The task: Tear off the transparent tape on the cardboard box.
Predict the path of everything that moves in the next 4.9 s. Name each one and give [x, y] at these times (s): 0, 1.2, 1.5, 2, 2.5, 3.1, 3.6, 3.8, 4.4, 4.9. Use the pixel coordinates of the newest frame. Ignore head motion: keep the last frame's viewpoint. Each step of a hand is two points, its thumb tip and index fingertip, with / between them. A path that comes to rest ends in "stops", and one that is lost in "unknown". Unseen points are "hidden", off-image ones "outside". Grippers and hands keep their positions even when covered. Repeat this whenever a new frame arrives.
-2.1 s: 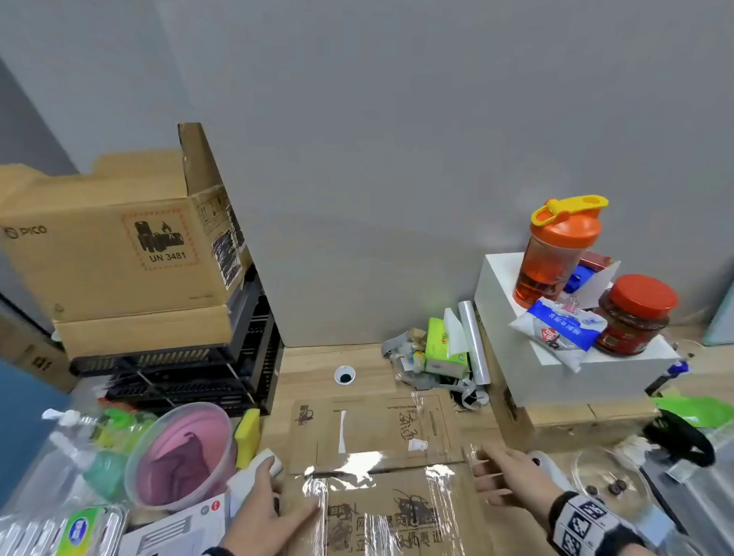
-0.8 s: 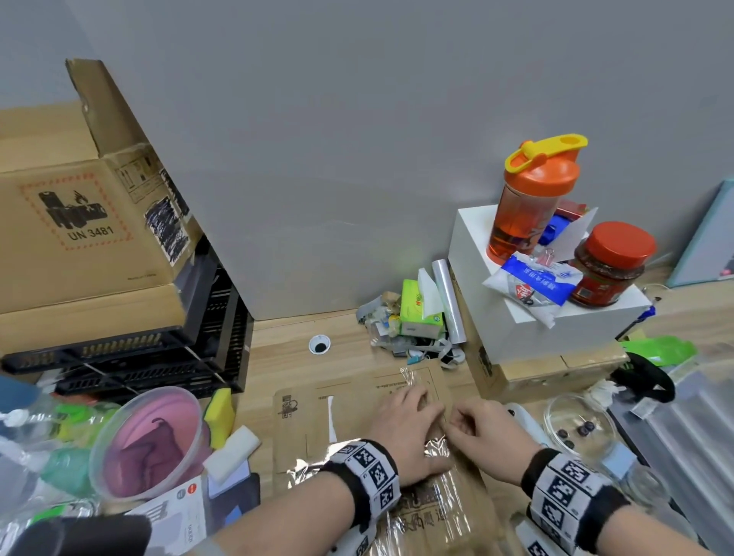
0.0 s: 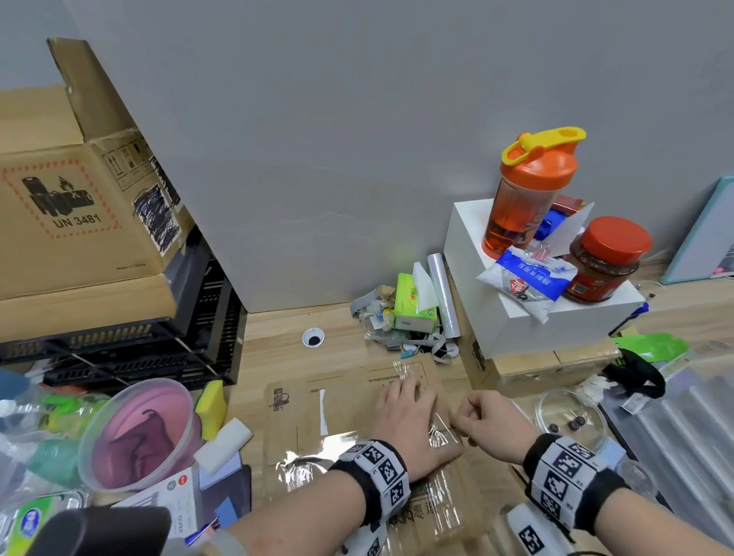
strip of transparent tape: [451, 422] [445, 435] [418, 433] [408, 423] [392, 402] [354, 428] [266, 480] [243, 485] [247, 480] [245, 490]
left hand: [461, 449]/[433, 401] [423, 448]/[404, 374] [429, 456]/[405, 380] [435, 457]/[405, 390] [441, 460]/[407, 389] [361, 426]/[360, 410] [300, 440]/[304, 433] [295, 456]/[300, 441] [302, 455]/[303, 446] [297, 470]/[282, 476]
right hand: [448, 413]/[463, 425] [440, 409]/[453, 423] [422, 410]/[431, 424] [421, 407]/[422, 420] [398, 372]/[398, 383] [390, 387]/[397, 378] [326, 452]/[305, 447] [309, 450]/[303, 444] [317, 475]/[315, 432] [323, 480]/[321, 436]

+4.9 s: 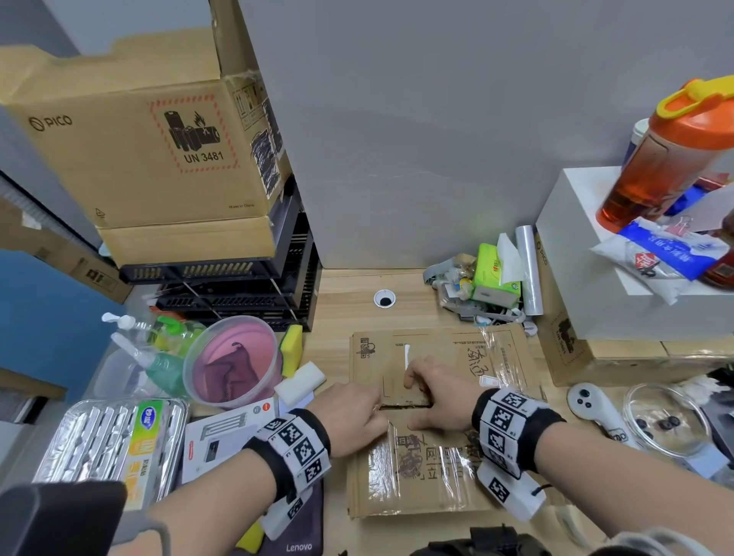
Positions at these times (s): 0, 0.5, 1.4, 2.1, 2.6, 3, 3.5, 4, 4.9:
strip of transparent tape: [388, 406] [392, 404] [366, 387] [340, 407] [346, 407] [344, 409] [339, 408] [333, 412] [346, 383]
left hand: [385, 412]/[370, 414] [390, 402]/[381, 406] [370, 378]/[359, 379] [314, 392]/[335, 405] [335, 413]/[339, 407] [337, 413]/[341, 419] [329, 419]/[331, 424] [317, 423]/[318, 432] [333, 385]/[348, 385]
right hand: [407, 425]/[406, 386] [408, 429]/[415, 414] [389, 424]/[405, 428] [389, 423]/[400, 411] [388, 420]/[387, 390] [358, 457]/[345, 392] [357, 455]/[344, 390] [359, 457]/[346, 391] [342, 400]/[335, 374]

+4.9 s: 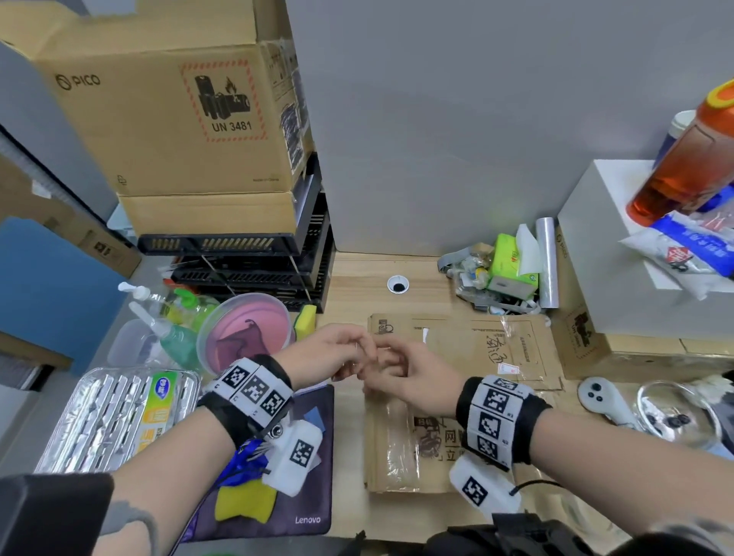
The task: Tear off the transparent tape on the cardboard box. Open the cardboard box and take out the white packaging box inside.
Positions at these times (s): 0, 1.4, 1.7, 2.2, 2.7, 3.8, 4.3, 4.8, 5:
strip of transparent tape: [369, 360] [466, 317] [487, 289] [482, 255] [474, 261] hidden hidden hidden hidden
left hand: [357, 361]/[372, 362] [486, 338]/[479, 298] [468, 333]/[461, 311] [426, 319]/[420, 297] [425, 329]/[415, 308] [409, 354]/[410, 340] [406, 380]/[411, 327] [405, 358]/[400, 335] [409, 291]/[403, 285]
right hand: [366, 376]/[358, 352] [465, 301]/[465, 329] [483, 287]/[484, 303] [474, 248]/[483, 257] [480, 257]/[479, 256] [519, 375]/[525, 374] [527, 468]/[497, 377] [514, 452]/[494, 357] [513, 459]/[498, 372]

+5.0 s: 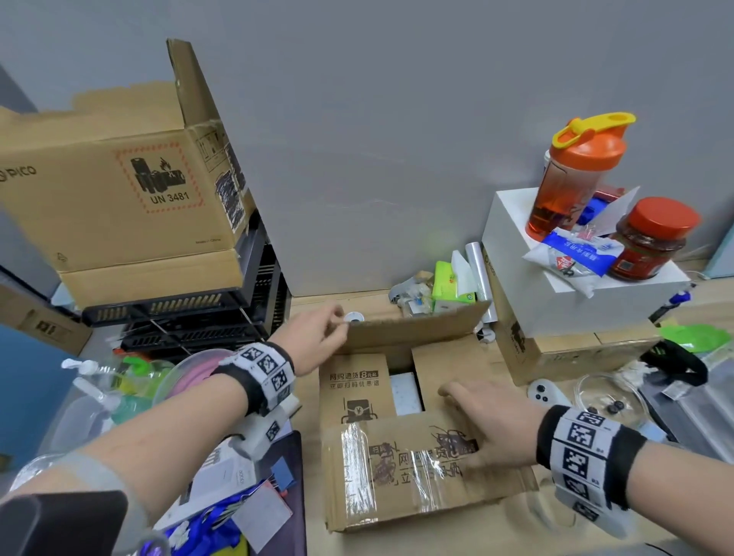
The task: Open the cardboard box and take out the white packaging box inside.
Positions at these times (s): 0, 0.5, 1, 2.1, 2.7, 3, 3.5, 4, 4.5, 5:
brown cardboard box: [417, 418] [411, 414] [425, 434] [417, 430] [414, 433] [404, 440] stops
left hand: [348, 325]/[344, 321] [346, 350]/[338, 334] [377, 380]/[348, 362] [271, 420]/[274, 346] [332, 435]/[311, 461] [387, 387]/[370, 407] [369, 415]/[369, 431] [368, 416]/[352, 411] [385, 409]/[379, 433] [397, 379]/[404, 392]
right hand: [457, 467]/[437, 388] [485, 478]/[485, 460] outside/[438, 526] [538, 400]/[548, 386] [483, 405]/[519, 421] [404, 376]/[420, 382] [403, 417]/[413, 423] [404, 409]/[410, 417] [408, 409]/[417, 419] [426, 398]/[426, 408]

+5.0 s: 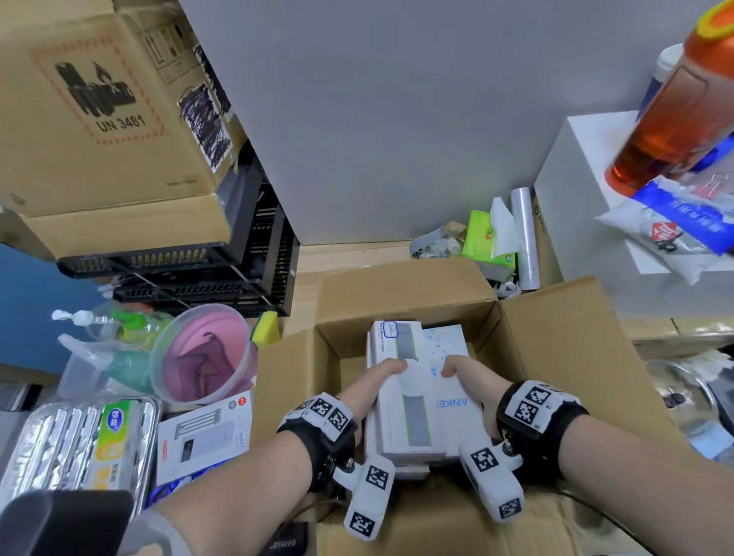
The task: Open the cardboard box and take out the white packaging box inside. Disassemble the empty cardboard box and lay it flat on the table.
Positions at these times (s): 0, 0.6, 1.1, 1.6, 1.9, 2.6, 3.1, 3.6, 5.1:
brown cardboard box: [422, 407] [422, 407] [422, 407] [422, 407] [422, 407] [422, 407] [423, 394] [407, 353] [463, 332]
bunch of white packaging boxes: [420, 392] [347, 191] [353, 227] [360, 259] [359, 258] [342, 248] stops
left hand: [409, 364]/[417, 376] [317, 165]/[340, 184] [340, 210]/[347, 232] [341, 249]/[346, 270] [336, 244]/[342, 264] [303, 305]/[278, 310] [318, 405]/[309, 417] [262, 343]/[242, 377] [245, 316]/[205, 344]
right hand: [443, 388]/[443, 388] [390, 185]/[384, 189] [375, 234]/[378, 242] [377, 265]/[385, 273] [383, 256]/[388, 262] [489, 206]/[490, 211] [514, 394]/[547, 410] [541, 352]/[577, 377] [463, 404]/[449, 410]

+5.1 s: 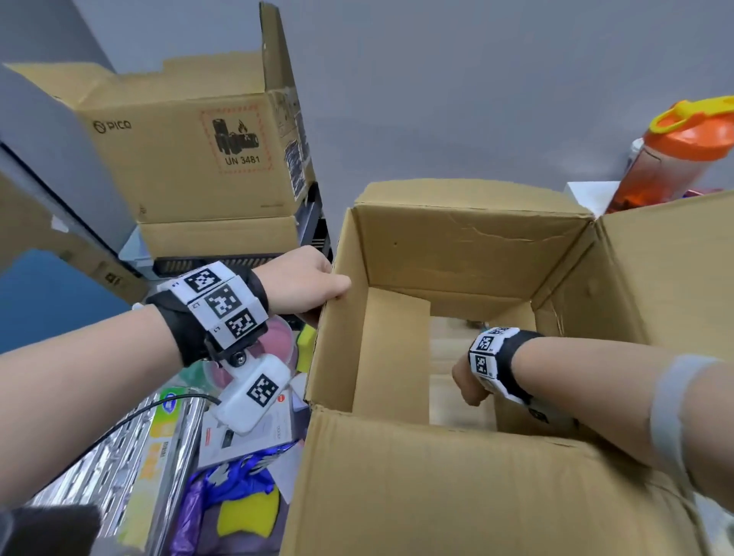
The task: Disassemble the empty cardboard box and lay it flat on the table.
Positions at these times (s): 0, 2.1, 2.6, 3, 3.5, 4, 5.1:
brown cardboard box: [482, 355] [393, 371] [422, 391] [436, 377] [437, 403] [441, 433] [439, 465]
left hand: [340, 287]/[322, 296] [330, 347]/[320, 362] unknown
right hand: [488, 394]/[478, 393] [553, 234]/[559, 254] [527, 234]/[524, 249] [558, 251]/[557, 262] [560, 311]/[568, 308] [557, 348]/[574, 345] [489, 408]/[497, 374]

